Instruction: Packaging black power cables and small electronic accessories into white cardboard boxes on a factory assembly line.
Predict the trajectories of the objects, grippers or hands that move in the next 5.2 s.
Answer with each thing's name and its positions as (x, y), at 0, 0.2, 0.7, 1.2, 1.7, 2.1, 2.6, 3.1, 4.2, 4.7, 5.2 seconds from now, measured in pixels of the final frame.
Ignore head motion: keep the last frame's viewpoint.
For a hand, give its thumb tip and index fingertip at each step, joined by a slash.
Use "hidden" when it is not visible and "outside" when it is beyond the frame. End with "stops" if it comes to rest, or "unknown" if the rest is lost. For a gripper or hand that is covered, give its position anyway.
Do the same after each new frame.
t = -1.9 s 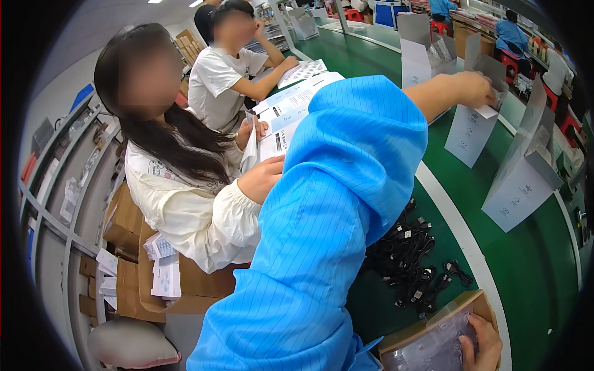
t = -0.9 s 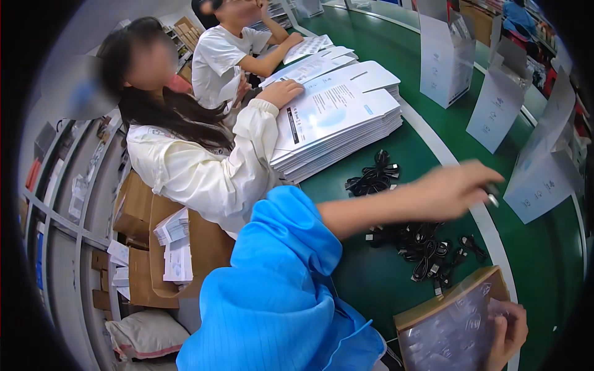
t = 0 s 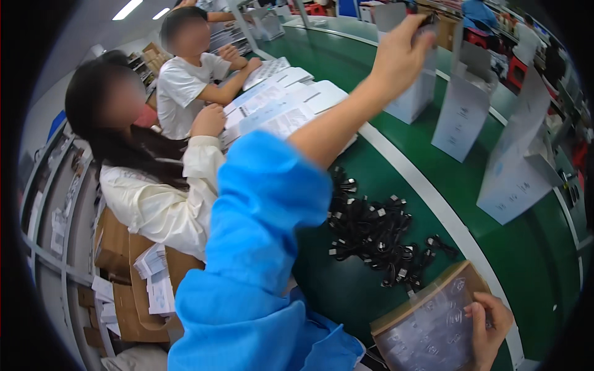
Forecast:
coiled black USB cable: (427, 21) (399, 28) (422, 59) hidden hidden hidden hidden hidden hidden hidden hidden
coiled black USB cable: hidden hidden hidden hidden hidden (365, 195) (443, 208) (468, 228) (483, 250) (474, 240) (468, 217)
left hand: (429, 42)/(426, 31) (401, 37)/(396, 25) (418, 66)/(417, 57) (433, 80)/(435, 69) (426, 138)/(426, 108) (373, 196)/(372, 187) (440, 187)/(444, 189) (455, 245)/(474, 214) (466, 268)/(478, 243) (461, 251)/(467, 228) (462, 224)/(463, 215)
right hand: (476, 303)/(478, 292) (473, 301)/(474, 289) (470, 296)/(471, 284) (464, 295)/(470, 282) (462, 293)/(462, 279) (478, 292)/(474, 275) (476, 288)/(486, 260) (469, 281)/(480, 255) (491, 257)/(498, 236) (477, 254)/(492, 233) (429, 290)/(440, 248)

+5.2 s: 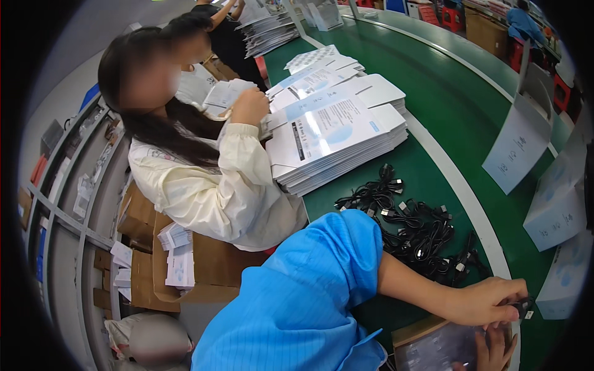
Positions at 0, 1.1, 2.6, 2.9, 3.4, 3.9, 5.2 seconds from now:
coiled black USB cable: (520, 307) (556, 260) (478, 217) (477, 211) (475, 207) stops
left hand: (512, 314)/(516, 302) (550, 261)/(546, 260) (481, 223)/(478, 218) (478, 215)/(476, 213) (475, 213)/(473, 209) stops
right hand: (459, 361)/(484, 327) (494, 331)/(508, 312) (466, 304)/(478, 281) (467, 301)/(477, 277) (449, 312)/(459, 273) (449, 321)/(457, 279) (436, 336)/(445, 288)

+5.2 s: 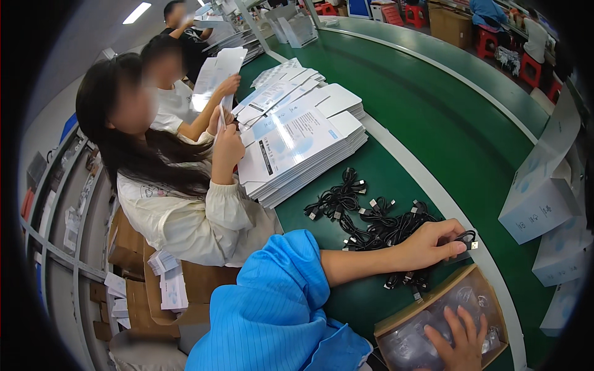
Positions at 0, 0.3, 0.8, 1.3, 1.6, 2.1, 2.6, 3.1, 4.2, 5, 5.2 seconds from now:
coiled black USB cable: (463, 239) (464, 240) (464, 237) (463, 235) (460, 235) (458, 233) (464, 241) (466, 242) (450, 216) (468, 232) (469, 236)
small clear plastic accessory packet: hidden hidden hidden (456, 245) (457, 249) (455, 247) (461, 252) (460, 254) (446, 234) (462, 242) (459, 244)
left hand: (462, 248)/(462, 242) (463, 247)/(462, 242) (462, 246)/(461, 240) (456, 244)/(457, 236) (458, 242)/(459, 237) (459, 240)/(460, 235) (462, 251)/(463, 242) (463, 250)/(462, 243) (451, 226)/(450, 223) (464, 237)/(466, 236) (466, 236)/(467, 239)
right hand: (425, 370)/(433, 329) (428, 361)/(443, 322) (436, 355)/(447, 320) (439, 359)/(452, 340) (444, 346)/(458, 325) (448, 335)/(461, 318) (455, 337)/(464, 316) (453, 338)/(468, 317) (428, 348)/(451, 325) (447, 333)/(463, 316) (456, 327)/(464, 310)

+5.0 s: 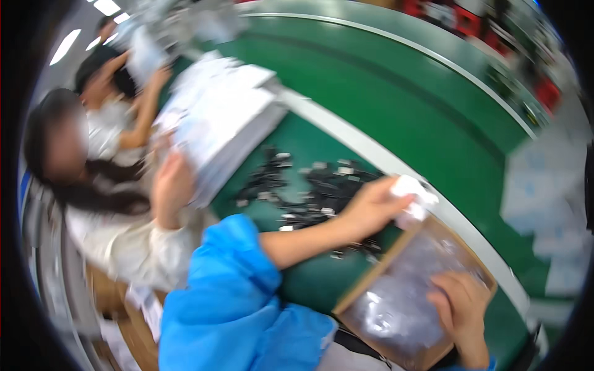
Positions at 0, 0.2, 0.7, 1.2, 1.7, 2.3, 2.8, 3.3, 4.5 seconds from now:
coiled black USB cable: (417, 189) (419, 193) (420, 195) (421, 192) (422, 194) (419, 191) (421, 189) (423, 189) (429, 190)
right hand: (424, 300)/(436, 280) (432, 293)/(434, 274) (438, 291)/(440, 271) (433, 296)/(436, 280) (434, 295)/(436, 281) (428, 292)/(434, 284) (428, 295)/(436, 287) (434, 291)/(440, 275) (426, 297)/(437, 275)

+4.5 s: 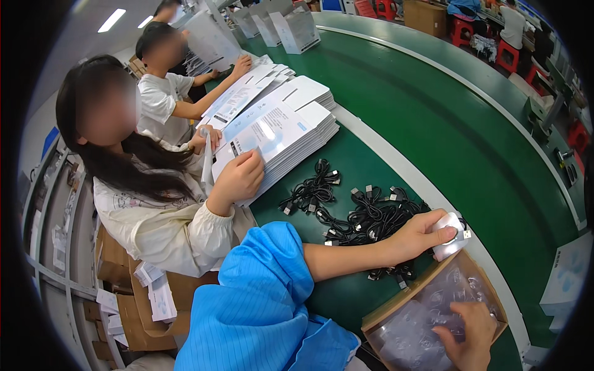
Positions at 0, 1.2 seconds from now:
right hand: (441, 330)/(456, 310) (448, 324)/(465, 297)

